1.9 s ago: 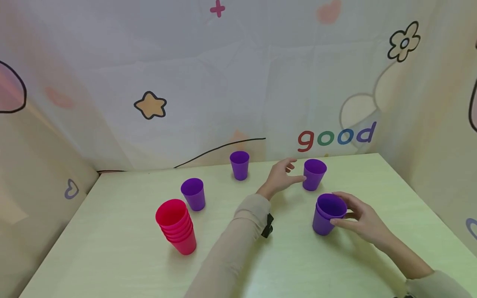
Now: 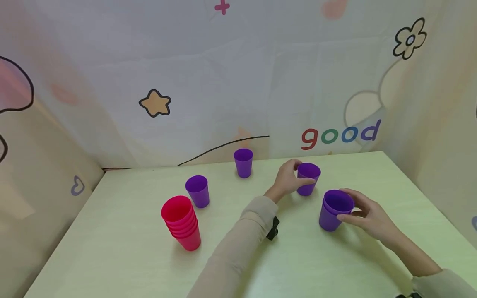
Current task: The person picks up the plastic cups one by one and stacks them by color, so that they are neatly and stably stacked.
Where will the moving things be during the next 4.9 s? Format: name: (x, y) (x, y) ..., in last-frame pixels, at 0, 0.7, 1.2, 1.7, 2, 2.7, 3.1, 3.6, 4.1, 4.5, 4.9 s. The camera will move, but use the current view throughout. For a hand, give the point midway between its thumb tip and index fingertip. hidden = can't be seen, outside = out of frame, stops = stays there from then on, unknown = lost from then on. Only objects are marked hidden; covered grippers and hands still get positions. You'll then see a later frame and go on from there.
purple plastic cup: (308, 179) (304, 186) (303, 184) (305, 183) (310, 180) (338, 181) (346, 190) (341, 196) (339, 201) stops
left hand: (307, 171) (302, 176) (301, 175) (302, 175) (306, 172) (331, 172) (341, 181) (337, 189) (334, 194) (330, 191) (320, 192)
right hand: (334, 199) (334, 199) (334, 198) (342, 196) (341, 198) (342, 198) (343, 200) (342, 200) (343, 199) (343, 193) (341, 194)

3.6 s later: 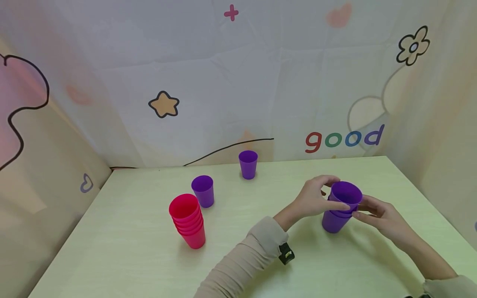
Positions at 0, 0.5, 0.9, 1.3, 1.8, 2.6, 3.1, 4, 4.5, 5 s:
stack of red cups: (188, 220) (188, 220) (188, 220) (188, 220) (188, 220) (188, 220) (188, 220) (188, 221) (193, 219) (210, 213)
left hand: (340, 191) (338, 196) (334, 193) (324, 193) (305, 195) (252, 177) (217, 180) (191, 209) (199, 208) (215, 201)

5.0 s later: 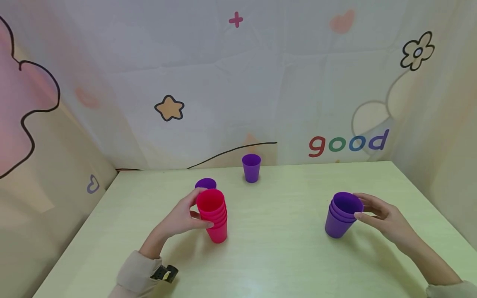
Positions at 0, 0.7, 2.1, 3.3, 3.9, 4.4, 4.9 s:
stack of red cups: (213, 215) (241, 202) (248, 196) stops
left hand: (218, 204) (244, 191) (227, 182) (208, 184) stops
right hand: (348, 201) (348, 200) (343, 197) stops

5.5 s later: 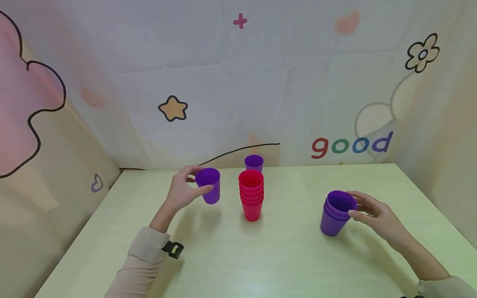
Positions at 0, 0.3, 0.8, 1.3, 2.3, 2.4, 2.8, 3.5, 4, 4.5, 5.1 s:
purple plastic cup: (209, 185) (212, 183) (218, 174) (231, 170) (291, 174) (298, 174) (321, 181) (339, 181) (342, 189) (342, 198) (341, 201)
left hand: (213, 176) (216, 173) (222, 166) (234, 161) (291, 166) (298, 167) (319, 172) (335, 170) (339, 179) (338, 190) (338, 194)

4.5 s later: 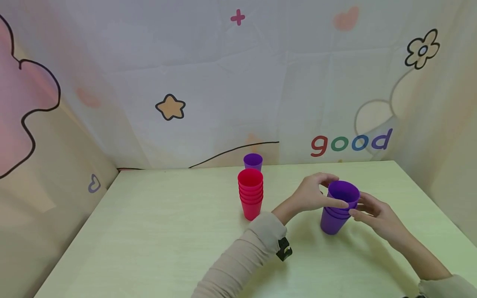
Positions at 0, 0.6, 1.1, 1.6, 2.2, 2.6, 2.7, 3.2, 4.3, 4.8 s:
stack of red cups: (250, 195) (250, 195) (250, 195) (250, 195) (250, 195) (251, 195) (251, 195) (250, 194) (222, 191) (222, 191)
left hand: (338, 188) (337, 193) (326, 193) (309, 191) (260, 175) (251, 179) (251, 180) (251, 179) (225, 177) (219, 171)

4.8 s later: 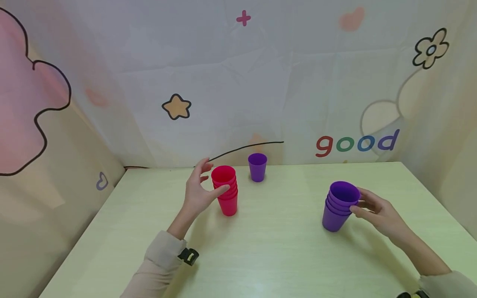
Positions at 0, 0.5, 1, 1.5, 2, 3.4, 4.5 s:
stack of two purple cups: (335, 219) (331, 214) (331, 214) (331, 214) (330, 214) (331, 214) (320, 207)
purple plastic cup: (339, 208) (335, 203) (335, 203) (335, 203) (335, 202) (335, 201) (324, 195)
purple plastic cup: (344, 195) (339, 190) (339, 190) (339, 189) (339, 190) (339, 189) (327, 183)
purple plastic cup: (257, 167) (257, 167) (257, 167) (257, 167) (259, 162) (263, 163) (277, 159)
left hand: (224, 170) (241, 169) (268, 170) (261, 164) (257, 160) (263, 158) (277, 152)
right hand: (345, 195) (340, 190) (340, 190) (341, 190) (341, 190) (341, 189) (329, 182)

